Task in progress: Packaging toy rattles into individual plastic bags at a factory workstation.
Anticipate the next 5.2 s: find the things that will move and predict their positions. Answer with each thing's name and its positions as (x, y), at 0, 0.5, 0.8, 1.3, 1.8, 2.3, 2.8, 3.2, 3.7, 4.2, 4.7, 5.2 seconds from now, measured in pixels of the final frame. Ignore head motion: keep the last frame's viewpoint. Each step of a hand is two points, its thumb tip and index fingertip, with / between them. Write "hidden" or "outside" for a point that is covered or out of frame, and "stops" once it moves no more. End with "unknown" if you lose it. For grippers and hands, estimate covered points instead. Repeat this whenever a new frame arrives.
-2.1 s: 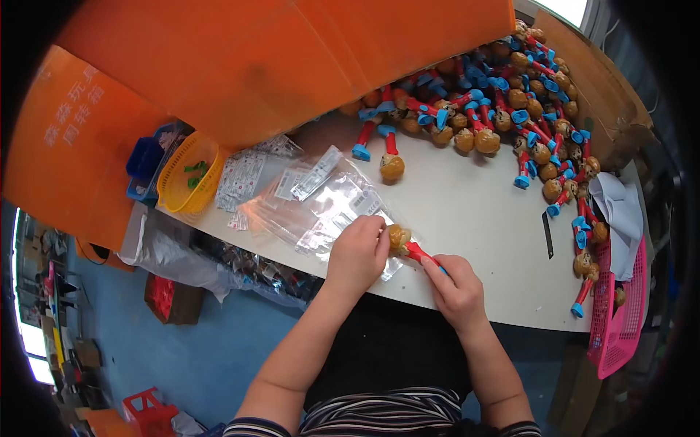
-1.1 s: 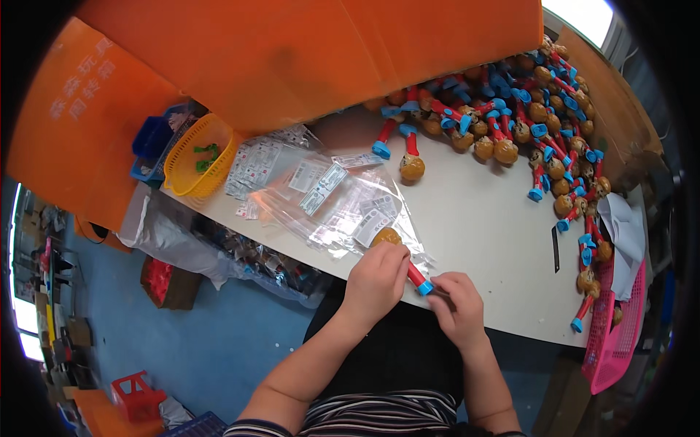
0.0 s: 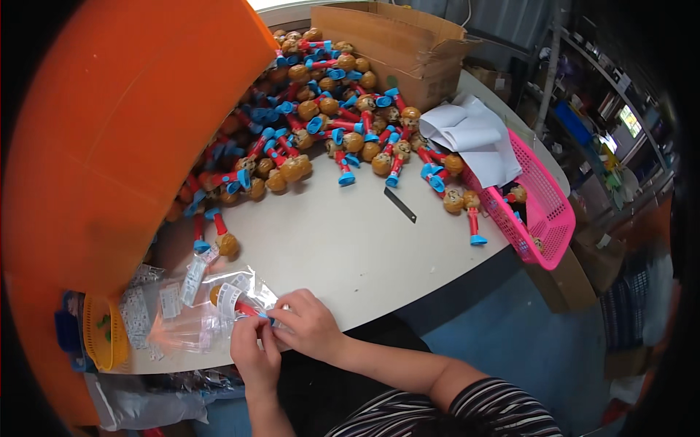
toy rattle with brown head, red handle and blue base: (241, 307) (247, 297) (247, 297) (252, 299) (255, 300) (251, 296) (263, 292) (257, 295) (256, 298) (262, 305) (263, 303) (257, 318)
clear plastic bag with label: (227, 298) (238, 291) (239, 292) (247, 296) (251, 295) (247, 295) (259, 288) (254, 293) (253, 297) (256, 300) (257, 298) (250, 309)
left hand: (262, 324)/(261, 322) (283, 331)/(279, 320) (282, 333)/(276, 323) (297, 345)/(289, 341) (307, 335)/(298, 329) (284, 352)/(276, 352) (87, 326)/(90, 331) (241, 358)/(232, 346) (283, 353)/(275, 344) (276, 349)/(277, 353) (280, 342)/(270, 341) (262, 332)/(240, 316)
right hand: (276, 328)/(274, 312) (283, 317)/(279, 289) (285, 315)/(279, 297) (304, 315)/(300, 307) (302, 317)/(300, 305) (303, 302)/(306, 293) (309, 304)/(308, 298) (321, 308)/(313, 298) (316, 315)/(307, 311) (309, 316)/(315, 314) (308, 315)/(309, 307) (306, 337)/(295, 326)

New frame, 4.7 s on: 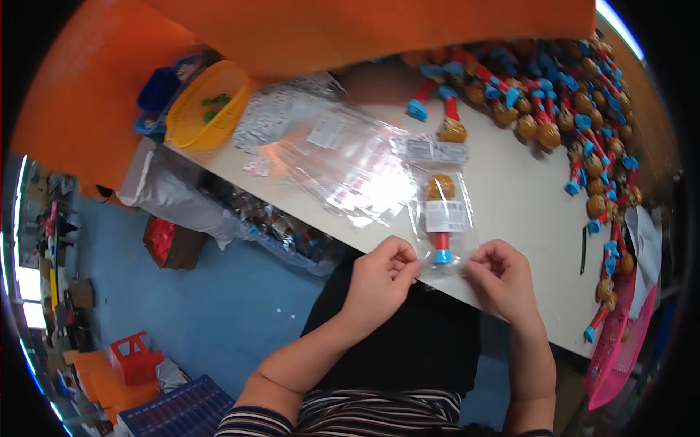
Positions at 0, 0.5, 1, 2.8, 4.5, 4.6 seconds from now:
toy rattle with brown head, red handle and blue base: (441, 219) (431, 229) (250, 199) hidden hidden hidden
clear plastic bag with label: (440, 210) (434, 216) (247, 198) hidden hidden hidden
toy rattle with brown head, red handle and blue base: (575, 168) (575, 168) (575, 168) (512, 254) (433, 246) (435, 241)
clear plastic bag with label: hidden hidden (439, 203) (431, 192) (413, 212) (417, 214)
left hand: (421, 268)/(413, 259) (430, 249)/(405, 209) (234, 190)/(242, 188) (444, 252)/(447, 245) (450, 276)/(455, 267) (450, 279)/(456, 270)
right hand: (468, 269)/(475, 263) (451, 287)/(454, 269) (448, 277)/(445, 254) (524, 280)/(522, 266) (460, 278)/(478, 250) (460, 277)/(477, 248)

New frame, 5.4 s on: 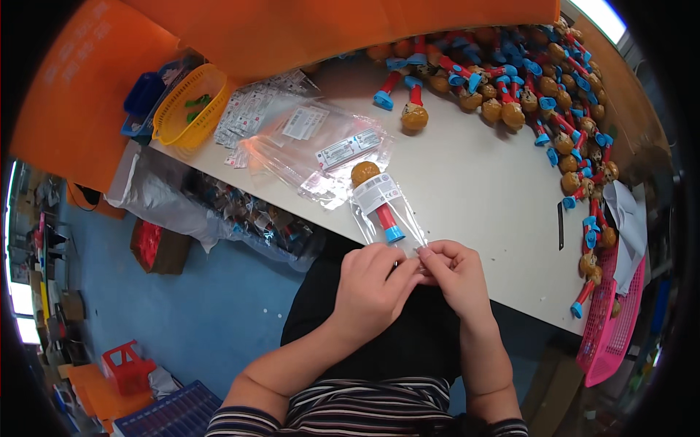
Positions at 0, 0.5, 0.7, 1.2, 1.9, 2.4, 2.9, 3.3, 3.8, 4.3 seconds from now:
toy rattle with brown head, red handle and blue base: (378, 202) (371, 200) (369, 197) (368, 193) (368, 187) (367, 183) (374, 182) (381, 185) (378, 176) (387, 182)
clear plastic bag with label: (374, 197) (367, 193) (366, 189) (367, 185) (368, 180) (369, 176) (376, 174) (382, 178) (380, 171) (388, 178)
left hand: (411, 275)/(412, 259) (414, 270)/(411, 259) (409, 267)/(408, 258) (402, 266)/(398, 260) (397, 264)/(393, 259) (404, 265)/(403, 254) (365, 264)/(359, 260) (188, 98)/(188, 103) (314, 192)/(320, 174) (381, 261)/(387, 251)
right hand: (424, 250)/(418, 253) (424, 248)/(415, 252) (421, 248)/(412, 252) (419, 243)/(407, 248) (416, 243)/(405, 249) (419, 240)/(407, 244) (432, 228)/(423, 235) (437, 239)/(430, 246) (452, 248)/(450, 241) (437, 250)/(429, 240)

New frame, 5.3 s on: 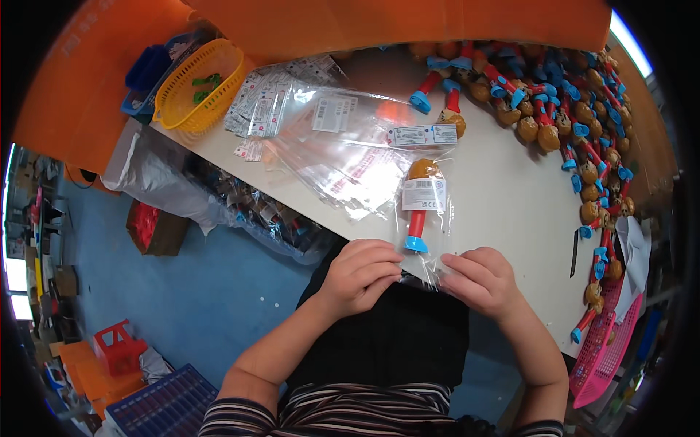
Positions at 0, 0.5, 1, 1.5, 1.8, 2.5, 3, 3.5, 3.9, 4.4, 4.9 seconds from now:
toy rattle with brown head, red handle and blue base: (420, 205) (425, 213) (434, 211) (432, 216) (430, 214) (399, 306) (232, 181) hidden hidden hidden hidden
clear plastic bag with label: (422, 201) (428, 202) (439, 202) (433, 204) (432, 203) (402, 291) (232, 180) hidden hidden hidden hidden
clear plastic bag with label: hidden hidden hidden hidden hidden hidden (329, 123) (332, 119) (357, 146) (371, 159) (367, 153)
left hand: (395, 275)/(395, 269) (394, 273)/(391, 271) (401, 254)/(395, 255) (403, 251)/(396, 251) (400, 259)/(390, 249) (403, 307)/(394, 257) (237, 183)/(232, 180) (388, 143)/(372, 124) (378, 193)/(377, 176) (397, 200)/(390, 187) (388, 201)/(389, 196)
right hand: (451, 283)/(445, 275) (449, 272)/(454, 269) (454, 268)/(455, 270) (456, 264)/(460, 266) (449, 265)/(460, 254) (428, 347)/(418, 332) (458, 268)/(458, 266) (462, 257)/(460, 256) (424, 173)/(414, 178) (410, 181)/(417, 193) (467, 127)/(464, 108)

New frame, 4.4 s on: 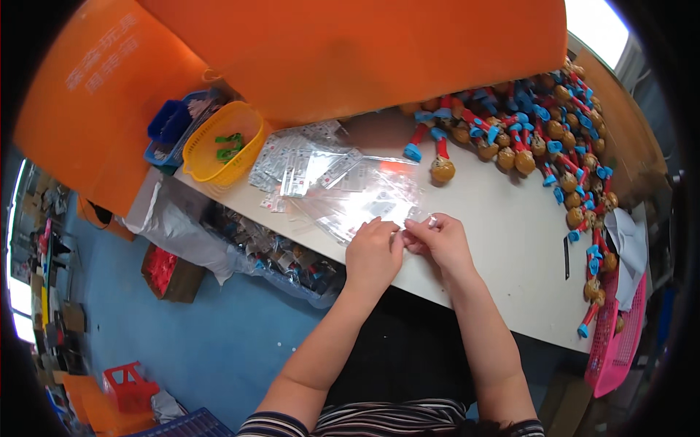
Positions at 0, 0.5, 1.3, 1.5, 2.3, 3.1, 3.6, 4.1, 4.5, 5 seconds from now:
toy rattle with brown head, red handle and blue base: (442, 155) (442, 155) (439, 242) (438, 236) (416, 241) (408, 236) (389, 242) (384, 247) (385, 248) (404, 239)
clear plastic bag with label: (377, 205) (374, 201) (367, 204) (370, 203) (376, 210) (392, 226) (379, 233) (378, 241) (379, 242) (400, 233)
left hand: (402, 237)/(395, 228) (395, 239)/(395, 235) (398, 228)/(395, 224) (405, 226)/(403, 222) (412, 242)/(412, 236) (432, 277)/(433, 268) (415, 288)/(419, 280) (423, 305)/(422, 295) (422, 307)/(425, 290) (386, 304)/(380, 300)
right hand: (411, 221)/(418, 230) (456, 168)/(451, 152) (447, 254)/(448, 245) (446, 252)/(447, 239) (442, 274)/(445, 251) (441, 270)/(447, 242) (425, 276)/(426, 262) (429, 284)/(420, 289) (429, 281)/(421, 286) (447, 267)/(440, 275)

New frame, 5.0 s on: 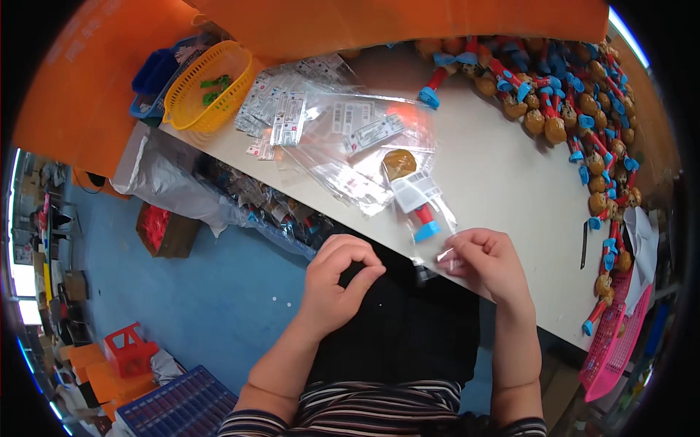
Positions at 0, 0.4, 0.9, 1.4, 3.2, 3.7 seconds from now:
toy rattle with brown head, red handle and blue base: (413, 197) (407, 203) (421, 191) (428, 194) (421, 200) (434, 207)
clear plastic bag with label: (407, 188) (407, 193) (417, 185) (426, 186) (416, 191) (433, 198)
left hand: (386, 274)/(379, 270) (440, 288)/(439, 276) (367, 273)/(359, 275) (198, 76)/(192, 76) (404, 272)/(424, 264) (396, 273)/(414, 265)
right hand: (460, 235)/(450, 243) (440, 260)/(432, 260) (452, 239)/(446, 246) (450, 247)/(447, 255) (459, 259)/(461, 231) (470, 270)/(470, 248)

